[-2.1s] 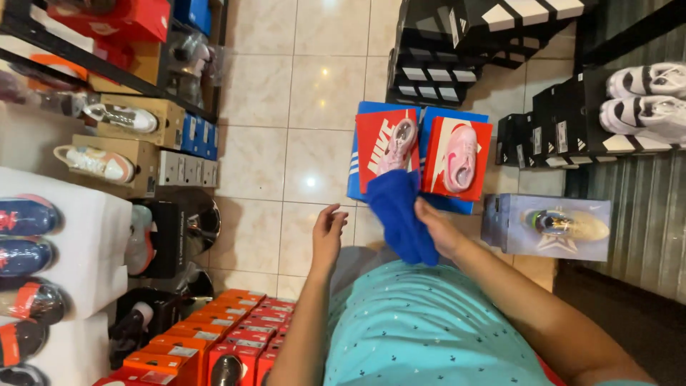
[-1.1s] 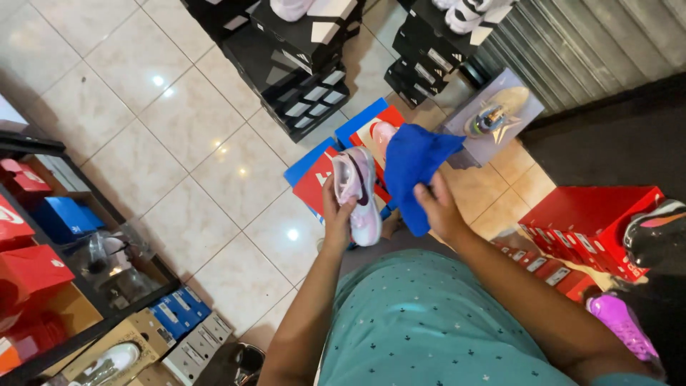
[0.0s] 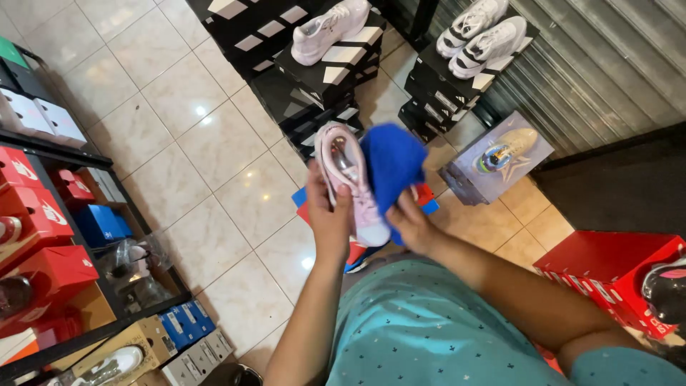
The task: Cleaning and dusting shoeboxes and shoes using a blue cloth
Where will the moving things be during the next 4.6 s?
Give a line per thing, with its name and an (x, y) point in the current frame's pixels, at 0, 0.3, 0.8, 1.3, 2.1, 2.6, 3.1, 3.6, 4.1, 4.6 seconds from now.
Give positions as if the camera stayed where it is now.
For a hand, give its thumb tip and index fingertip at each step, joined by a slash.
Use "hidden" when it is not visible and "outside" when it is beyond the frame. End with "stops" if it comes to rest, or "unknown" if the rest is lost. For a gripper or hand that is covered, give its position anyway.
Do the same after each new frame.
blue cloth: (392, 166) (412, 163) (378, 134) (374, 126) (338, 167) (356, 128) (380, 188) (392, 184) (371, 226) outside
small pink and white sneaker with dark swoosh: (352, 184) (368, 195) (342, 202) (344, 177) (281, 151) (341, 189) (322, 183) (358, 196) (349, 271) outside
left hand: (345, 185)/(310, 162) (347, 189)/(333, 164) (337, 185)/(329, 154) (330, 186)/(315, 154) (285, 180)/(262, 155) (312, 188)/(311, 159) (340, 201)/(302, 170) (357, 204)/(343, 191) (354, 283)/(324, 265) outside
right hand: (386, 215)/(381, 202) (403, 206)/(393, 183) (370, 197)/(373, 165) (379, 162)/(373, 151) (347, 223)/(347, 190) (383, 149)/(353, 142) (372, 219)/(367, 203) (378, 222)/(375, 179) (385, 256)/(372, 236) outside

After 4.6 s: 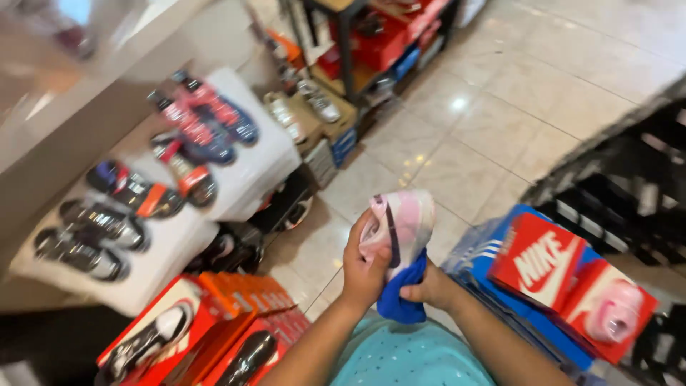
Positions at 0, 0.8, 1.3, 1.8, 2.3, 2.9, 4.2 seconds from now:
blue cloth: (403, 294) (276, 221) (241, 175) (174, 188) (243, 158) (492, 267) (554, 254)
small pink and white sneaker with dark swoosh: (399, 228) (205, 182) (164, 180) (135, 174) (127, 155) hidden hidden
left hand: (394, 252)/(372, 211) (231, 192)/(193, 191) (182, 177)/(147, 187) (161, 179)/(131, 179) (174, 148)/(158, 137) (463, 179)/(470, 172) (538, 220)/(538, 207)
right hand: (401, 301)/(400, 256) (270, 218)/(271, 218) (237, 171)/(236, 170) (158, 192)/(172, 189) (239, 165)/(244, 156) (483, 263)/(498, 260) (531, 248)/(543, 236)

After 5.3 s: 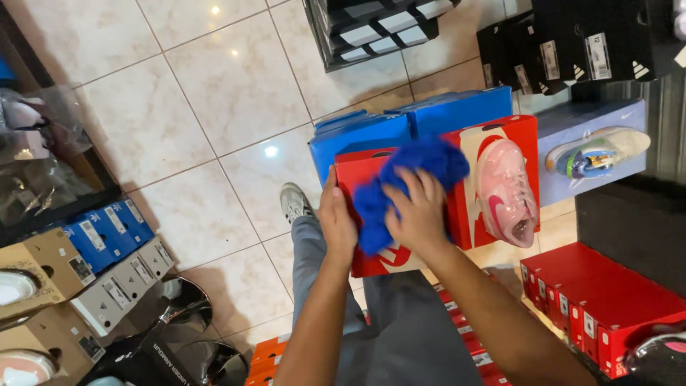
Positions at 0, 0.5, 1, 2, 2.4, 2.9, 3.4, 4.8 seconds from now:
blue cloth: (407, 188) (400, 190) (412, 209) (395, 160) (421, 276) (399, 270) (384, 267) (315, 185)
red Nike shoebox with white lettering: (388, 212) (388, 212) (382, 223) (379, 225) (375, 219) stops
left hand: (334, 189)/(333, 166) (321, 212)/(322, 190) (346, 196)/(325, 175) (340, 187)/(324, 170) (339, 185)/(323, 167) (341, 185)/(321, 167) (329, 193)/(315, 175) (316, 203)/(314, 189)
right hand: (389, 213)/(383, 193) (385, 217)/(373, 193) (386, 236)/(382, 204) (395, 166)/(415, 139) (429, 275)/(433, 261) (382, 273)/(385, 274) (381, 289)/(392, 267) (389, 241)/(414, 198)

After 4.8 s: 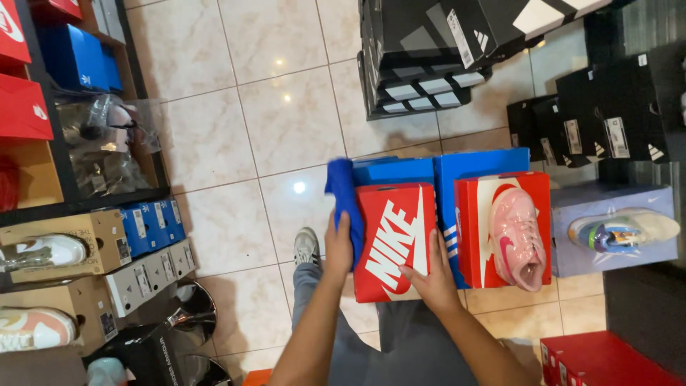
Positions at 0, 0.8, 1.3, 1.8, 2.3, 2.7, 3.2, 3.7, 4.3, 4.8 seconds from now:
blue cloth: (345, 204) (417, 238) (464, 278) (321, 233) (296, 272) (320, 241) outside (424, 327) outside outside
red Nike shoebox with white lettering: (394, 242) (386, 238) (393, 261) (360, 249) (355, 246) (356, 243) (380, 249) (391, 237) (246, 381) outside
left hand: (344, 218)/(344, 208) (370, 256)/(349, 231) (351, 254)/(345, 230) (263, 246)/(273, 225) (265, 246)/(275, 228) (264, 246)/(276, 228) (312, 257)/(313, 230) (363, 257)/(352, 239) outside outside
right hand: (404, 266)/(433, 230) (404, 263)/(438, 229) (457, 274)/(463, 251) (321, 262)/(316, 227) (308, 295)/(296, 279) (322, 272)/(312, 254) (441, 366)/(429, 353) (430, 299)/(435, 276) (348, 372)/(342, 330) outside

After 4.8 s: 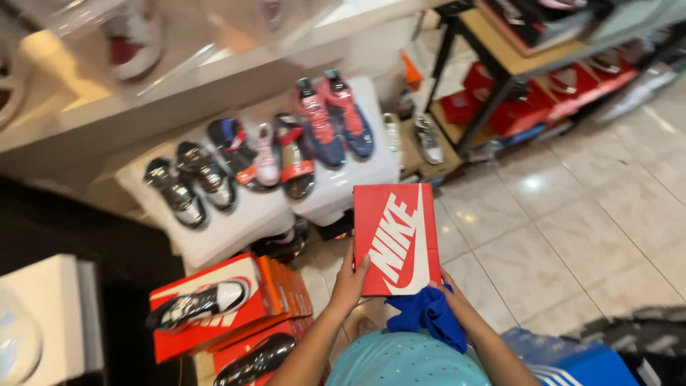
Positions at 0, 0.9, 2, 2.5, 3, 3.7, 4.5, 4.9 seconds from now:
blue cloth: (427, 317) (373, 193) (276, 173) (277, 183) (280, 184) (303, 170) (341, 171) (380, 202)
small pink and white sneaker with dark swoosh: (264, 153) (266, 143) (209, 134) (237, 123) (249, 127) (289, 106) (294, 114) (294, 114)
red Nike shoebox with white lettering: (396, 239) (322, 152) (244, 129) (239, 135) stops
left hand: (367, 260)/(355, 240) (273, 159)/(258, 155) (221, 141)/(197, 136) (252, 133)/(224, 125) (266, 137)/(234, 123) (303, 112)/(282, 99) (303, 157)/(300, 140) (375, 201)/(372, 169)
right hand: (434, 285)/(430, 271) (366, 169)/(359, 171) (266, 147)/(277, 155) (261, 162)/(279, 155) (266, 162)/(274, 157) (297, 148)/(303, 140) (342, 166)/(345, 160) (395, 196)/(381, 189)

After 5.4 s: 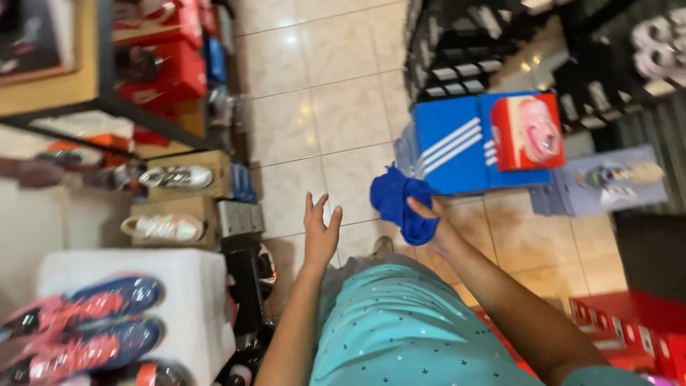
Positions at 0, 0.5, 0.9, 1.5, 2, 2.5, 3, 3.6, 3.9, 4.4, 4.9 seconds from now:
blue cloth: (403, 204) (478, 213) (459, 143) (443, 151) (425, 110) (438, 111) (427, 106) (453, 151) (425, 131) (434, 127) (465, 136)
blue Adidas shoebox with white stripes: (450, 146) (450, 146) (450, 146) (425, 158) (428, 171) (433, 166) (432, 166) (431, 155) (431, 160) (428, 161) (424, 157)
left hand: (340, 208)/(328, 195) (401, 155)/(396, 144) (424, 134)/(402, 132) (418, 134)/(397, 131) (418, 146)/(399, 140) (421, 135)/(397, 133) (413, 139)/(399, 136) (397, 124)/(403, 125) (395, 132)/(399, 131) (403, 129)/(398, 131) (418, 139)/(395, 132)
right hand: (407, 200)/(408, 191) (466, 216)/(489, 212) (433, 159)/(461, 144) (430, 163)/(436, 144) (419, 105)/(425, 104) (430, 101)/(432, 109) (422, 120)/(422, 106) (440, 168)/(440, 142) (410, 148)/(416, 126) (417, 142)/(426, 121) (442, 143)/(460, 126)

